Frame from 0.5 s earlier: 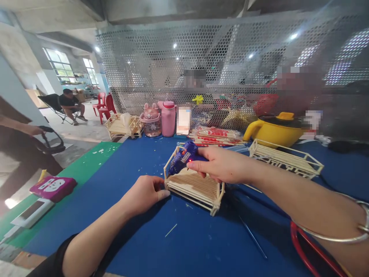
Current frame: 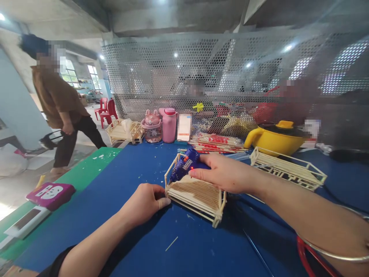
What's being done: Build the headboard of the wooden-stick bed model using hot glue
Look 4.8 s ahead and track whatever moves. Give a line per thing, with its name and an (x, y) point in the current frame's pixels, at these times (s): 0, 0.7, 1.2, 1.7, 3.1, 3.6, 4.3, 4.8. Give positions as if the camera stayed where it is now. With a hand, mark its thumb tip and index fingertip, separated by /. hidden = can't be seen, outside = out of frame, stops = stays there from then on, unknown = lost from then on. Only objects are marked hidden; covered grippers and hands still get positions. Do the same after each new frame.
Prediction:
wooden-stick bed model: (196, 195) (196, 195) (196, 195) (196, 195) (196, 195) (194, 192) (196, 203) (236, 248)
blue hot glue gun: (187, 163) (187, 163) (288, 141) (283, 156) (289, 160) stops
short wooden stick piece: hidden hidden hidden hidden hidden (169, 180) (208, 229) (207, 203)
left hand: (169, 200)/(168, 204) (169, 200)/(168, 204) (146, 167)/(141, 171) (162, 186)/(168, 208) (140, 170)/(151, 177) (174, 185)/(169, 182) (172, 205)/(173, 205) (192, 206)/(192, 211)
right hand: (189, 174)/(182, 170) (189, 173)/(183, 171) (286, 147)/(288, 146) (286, 159)/(284, 154) (163, 181)/(164, 183) (178, 176)/(176, 184) (215, 222)/(209, 236) (215, 197)/(217, 208)

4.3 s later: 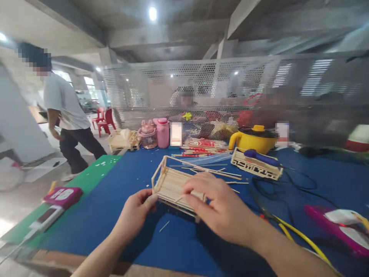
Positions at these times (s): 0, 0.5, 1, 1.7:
wooden-stick bed model: (176, 187) (202, 214) (194, 212) (193, 213)
short wooden stick piece: (180, 199) (187, 190) (175, 185) (175, 186)
left hand: (162, 193)/(164, 195) (178, 194)/(178, 199) (176, 192)/(174, 193) (176, 192)/(173, 193)
right hand: (183, 194)/(181, 203) (192, 185)/(194, 192) (182, 180)/(180, 187) (180, 181)/(180, 189)

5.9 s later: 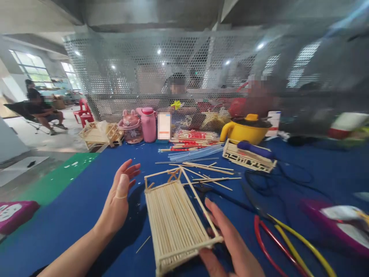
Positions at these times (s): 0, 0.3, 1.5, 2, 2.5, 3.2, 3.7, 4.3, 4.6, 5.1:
wooden-stick bed model: (176, 219) (176, 219) (176, 197) (156, 192) (142, 175) stops
blue-handled cutting pliers: (210, 195) (210, 195) (210, 195) (210, 195) (210, 195) (239, 176) (269, 216) (255, 215) (251, 213) (252, 213)
short wooden stick piece: (150, 186) (151, 186) (157, 183) (127, 176) hidden hidden hidden hidden hidden hidden
long wooden stick: hidden hidden hidden hidden hidden hidden hidden (217, 171) (221, 170) (219, 210)
left hand: (124, 172)/(131, 162) (122, 170)/(130, 163) (168, 204)/(175, 196) (135, 189)/(141, 189) (125, 186)/(125, 188) (196, 208)/(196, 188) (244, 203)/(235, 233) (204, 178)/(199, 176) (200, 186)/(198, 192) (215, 179)/(210, 171)
right hand: (211, 250)/(219, 207) (256, 236)/(251, 219) (251, 198)/(255, 204) unknown

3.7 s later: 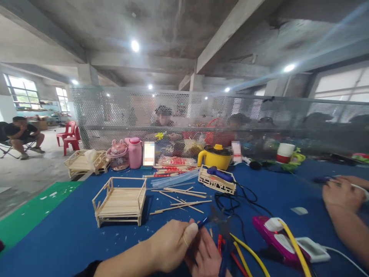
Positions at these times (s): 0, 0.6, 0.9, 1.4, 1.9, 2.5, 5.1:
blue-handled cutting pliers: (217, 228) (214, 232) (212, 230) (212, 230) (213, 232) (214, 231) (220, 238)
long wooden stick: hidden (186, 194) (188, 193) (185, 229) (185, 229) (185, 229) hidden
left hand: (194, 217)/(192, 245) (177, 201)/(174, 200) (172, 209)/(172, 215) (187, 202)/(184, 195) (170, 197)/(166, 192) (187, 205)/(184, 201) (155, 233)/(155, 224)

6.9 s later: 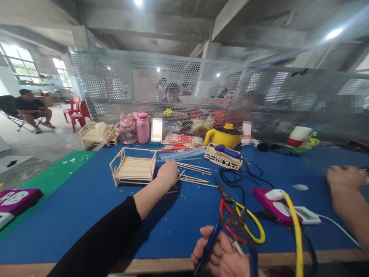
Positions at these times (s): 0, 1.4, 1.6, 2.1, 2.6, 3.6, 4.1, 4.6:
blue-handled cutting pliers: (231, 235) (190, 197) (187, 193) (181, 198) (183, 198) (188, 197) stops
small bunch of short wooden sticks: (181, 175) (167, 184) (162, 181) (166, 177) (168, 181) (172, 185) stops
left hand: (179, 174)/(176, 169) (169, 187)/(167, 196) (162, 183)/(162, 190) (167, 185)/(171, 187) (166, 184)/(170, 190) (170, 187)/(167, 197) (171, 187)/(168, 197) (171, 188)/(172, 197)
right hand: (214, 230)/(203, 234) (201, 207)/(189, 195) (196, 211)/(179, 203) (189, 213)/(182, 186) unknown

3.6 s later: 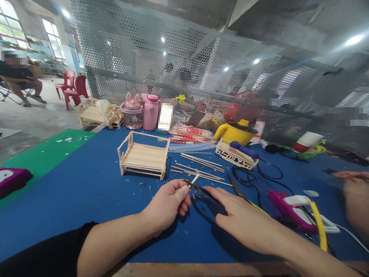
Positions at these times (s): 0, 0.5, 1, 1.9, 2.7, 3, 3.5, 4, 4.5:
blue-handled cutting pliers: (208, 196) (207, 196) (207, 196) (204, 196) (214, 190) (206, 207) (210, 210) (242, 179) (213, 186)
small bunch of short wooden sticks: (193, 182) (193, 182) (192, 181) (189, 179) (181, 177) (181, 189) (191, 191) (184, 180) (172, 193)
left hand: (192, 184)/(188, 195) (194, 184)/(189, 195) (193, 186)/(192, 195) (188, 187)/(186, 203) (183, 181)/(185, 186) (180, 190)/(183, 185) (193, 192)/(198, 204) (187, 185)/(182, 197) (169, 188)/(169, 188)
right hand: (219, 213)/(203, 186) (220, 213)/(202, 187) (214, 207)/(196, 190) (208, 203)/(199, 202) (234, 219)/(219, 213) (227, 228)/(215, 235) (245, 244)/(204, 249) (236, 197)/(220, 171) (214, 199)/(208, 182)

